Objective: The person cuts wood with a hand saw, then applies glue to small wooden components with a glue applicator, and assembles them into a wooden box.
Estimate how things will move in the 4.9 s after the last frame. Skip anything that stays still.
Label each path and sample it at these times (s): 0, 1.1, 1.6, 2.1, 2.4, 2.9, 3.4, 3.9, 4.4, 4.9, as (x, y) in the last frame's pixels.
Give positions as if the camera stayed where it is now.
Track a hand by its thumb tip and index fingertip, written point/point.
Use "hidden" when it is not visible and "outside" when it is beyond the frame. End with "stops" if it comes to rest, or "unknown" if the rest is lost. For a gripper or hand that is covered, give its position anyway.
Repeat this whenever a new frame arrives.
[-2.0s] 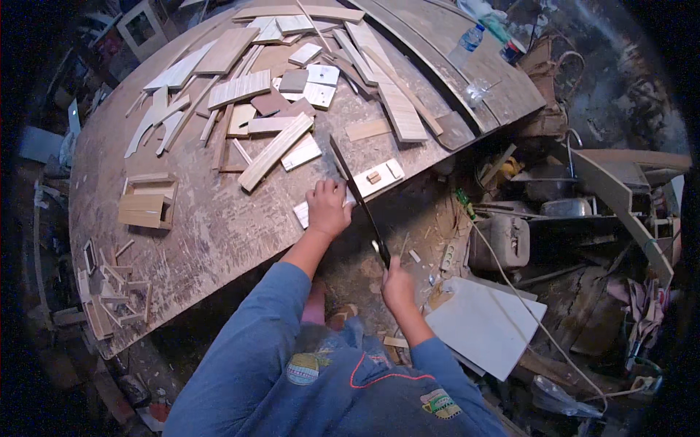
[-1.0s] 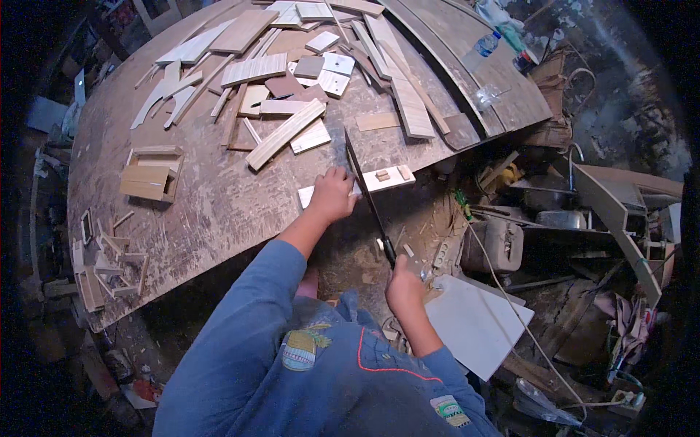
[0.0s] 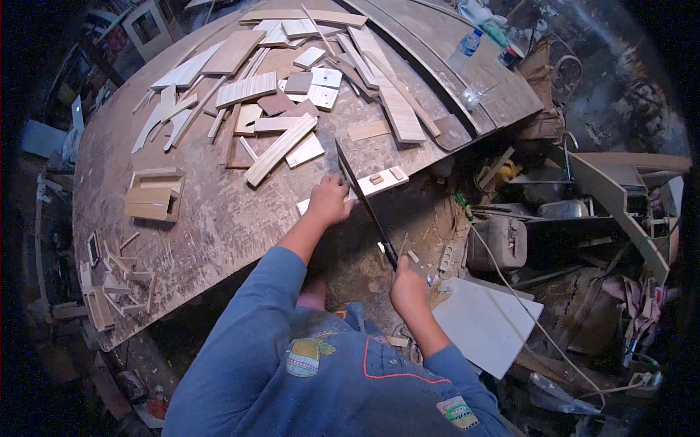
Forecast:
hand saw with black and orange handle: (369, 209) (365, 209) (365, 204) (365, 205) (356, 184) (362, 191) (364, 210) (365, 203) stops
left hand: (355, 202)/(347, 187) (343, 206)/(341, 199) (343, 201)/(344, 191) (342, 202)/(343, 195) (344, 201)/(346, 192) (345, 199)/(343, 191) (354, 212)/(347, 192) (341, 205)/(342, 197) stops
right hand: (397, 268)/(401, 263) (396, 278)/(401, 274) (394, 270)/(401, 266) (394, 264)/(399, 262) (383, 241)/(388, 239) (385, 255)/(393, 248) (381, 270)/(388, 267) (393, 266)/(399, 262) (391, 261)/(395, 255) (388, 262)/(392, 259)

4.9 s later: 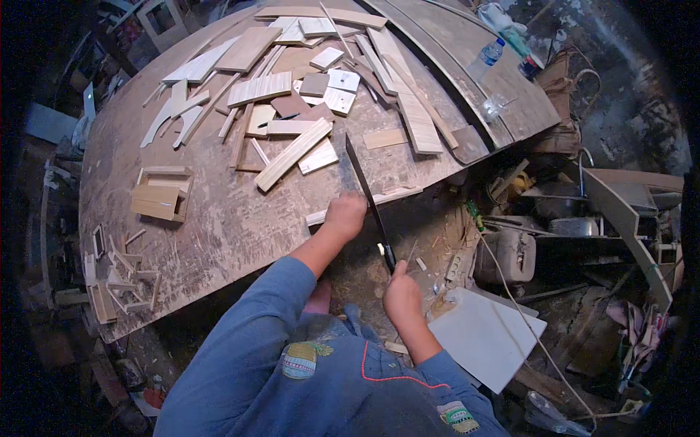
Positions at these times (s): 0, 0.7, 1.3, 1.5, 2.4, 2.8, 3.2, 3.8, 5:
hand saw with black and orange handle: (374, 209) (372, 218) (373, 214) (368, 194) (366, 204) (363, 194) (360, 188) (372, 213) (368, 185)
left hand: (354, 211)/(356, 207) (360, 227)/(358, 203) (361, 220)/(356, 197) (365, 220)/(359, 195) (360, 222)/(356, 196) (361, 220)/(356, 195) (361, 223)/(356, 198) (360, 212)/(353, 187) (364, 213)/(360, 189)
right hand: (394, 274)/(399, 270) (385, 284)/(394, 280) (393, 276)/(401, 271) (389, 254)/(397, 250) (391, 268)/(397, 264) (387, 259)/(393, 251) (381, 245)/(387, 242) (389, 276)/(398, 269) (383, 244)/(390, 237)

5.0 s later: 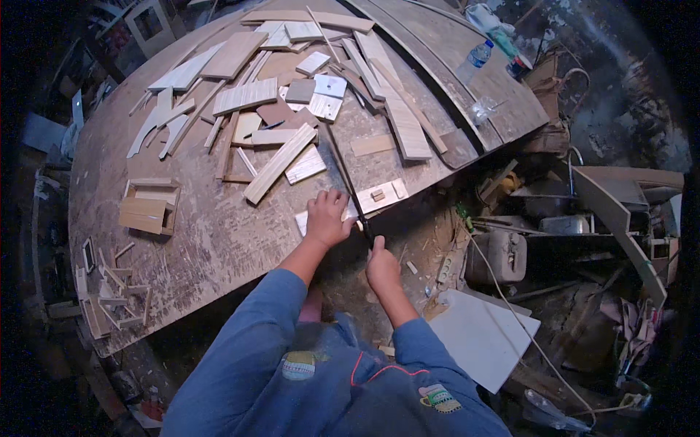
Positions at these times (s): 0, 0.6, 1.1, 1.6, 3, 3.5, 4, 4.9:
hand saw with black and orange handle: (353, 194) (361, 225) (362, 233) (365, 235) (357, 211) (367, 225) (361, 209) (342, 116)
small pale wooden board: (350, 208) (347, 211) (345, 210) (347, 208) (345, 207) (344, 200) (325, 209) (286, 174)
left hand: (351, 223)/(345, 199) (348, 223)/(343, 198) (349, 224)/(343, 199) (347, 223)/(341, 198) (350, 220)/(345, 196) (349, 212)/(340, 190) (340, 210)/(332, 193) (292, 187)/(292, 159)
right hand: (371, 253)/(378, 246) (377, 286)/(386, 282) (376, 292)/(383, 287) (379, 294)/(385, 286) (374, 267)/(382, 262) (385, 287)/(394, 278) (375, 263)/(384, 258) (302, 167)/(301, 180)

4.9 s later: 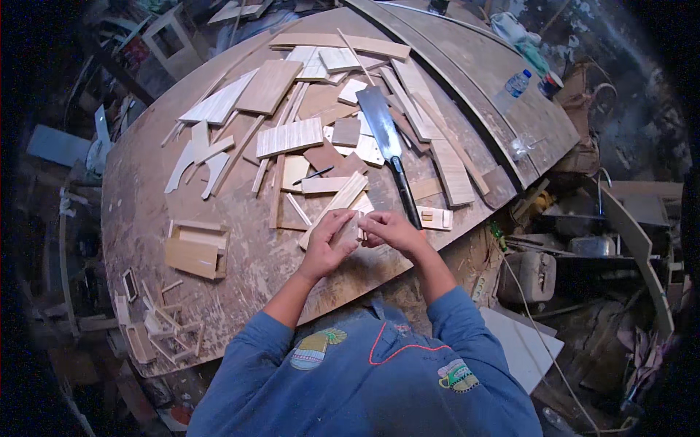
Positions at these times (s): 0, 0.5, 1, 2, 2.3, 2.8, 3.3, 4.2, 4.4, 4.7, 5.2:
small pale wooden board: (348, 227) (388, 235) (453, 217) (466, 203) (468, 206) (457, 200) (461, 198) (474, 198) (469, 198) (481, 195) (482, 196)
thin wooden glue applicator stick: (536, 142) (536, 142) (536, 142) (533, 142) (534, 141) (533, 141) (531, 148) (532, 141) (543, 141) (547, 152) (533, 170)
left hand: (356, 243)/(354, 214) (379, 208)/(397, 211) (443, 187)/(458, 193) (482, 213)/(467, 187) (467, 185)/(467, 182) (438, 179)/(450, 176) (446, 177)/(449, 175) (466, 184)/(458, 175) (473, 189)/(459, 173) (494, 202)/(477, 170) (497, 206)/(470, 160)
right hand: (362, 220)/(360, 230) (442, 193)/(436, 199) (533, 151)/(539, 150) (538, 134)/(531, 139) (537, 133)/(530, 136) (534, 132)/(529, 136) (530, 135)/(524, 141) (531, 134)/(525, 140) (545, 137)/(539, 139) (550, 147)/(543, 149) (527, 170)/(517, 173)

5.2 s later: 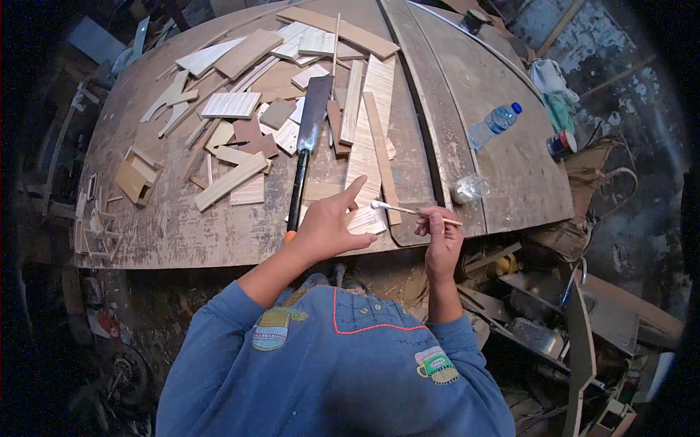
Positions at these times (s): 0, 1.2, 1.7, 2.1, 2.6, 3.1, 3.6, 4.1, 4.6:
small pale wooden board: (355, 222) (347, 215) (340, 208) (337, 226) (328, 203) (320, 185) (320, 181) stops
thin wooden glue applicator stick: (416, 213) (424, 228) (407, 209) (396, 204) (398, 212) (397, 225) (375, 225) (366, 226) (380, 217)
left hand: (371, 240)/(361, 176) (363, 234)/(368, 175) (355, 219)/(348, 179) (346, 215)/(351, 202) (325, 187)/(329, 175) (312, 166)/(310, 160) (311, 161)/(309, 156) stops
right hand: (435, 213)/(422, 213) (449, 228)/(436, 229) (443, 210)/(430, 210) (419, 207)/(406, 205) (416, 223)/(406, 219) (412, 238)/(403, 234) (388, 262)/(378, 244) (383, 266)/(371, 247) (390, 253)/(382, 236)

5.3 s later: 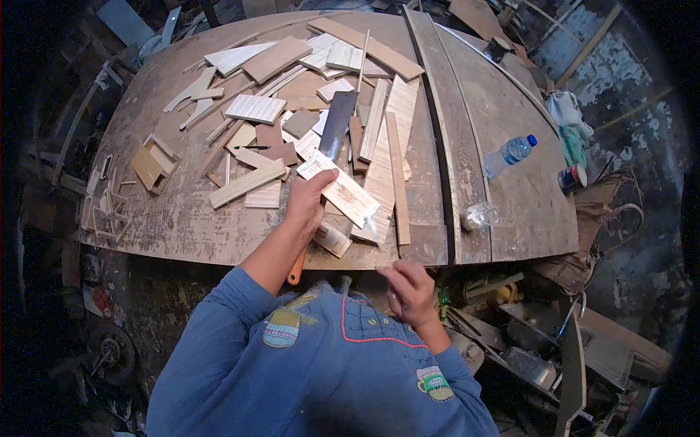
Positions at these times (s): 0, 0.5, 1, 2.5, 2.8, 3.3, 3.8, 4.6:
small pale wooden board: (339, 190) (341, 190) (342, 193) (163, 216) (163, 207) (187, 182) (185, 181) (182, 181)
thin wooden glue applicator stick: (381, 249) (378, 247) (491, 227) hidden hidden hidden hidden hidden
left hand: (335, 172)/(330, 160) (337, 172)/(332, 157) (340, 179)/(331, 155) (159, 209)/(164, 208) (156, 203)/(162, 203) (169, 216)/(160, 213) (175, 204)/(168, 201) (172, 202)/(164, 200)
right hand: (391, 284)/(385, 266) (386, 285)/(380, 267) (497, 238)/(496, 230) (176, 209)/(169, 203) (181, 191)/(173, 186) (201, 166)/(202, 162) stops

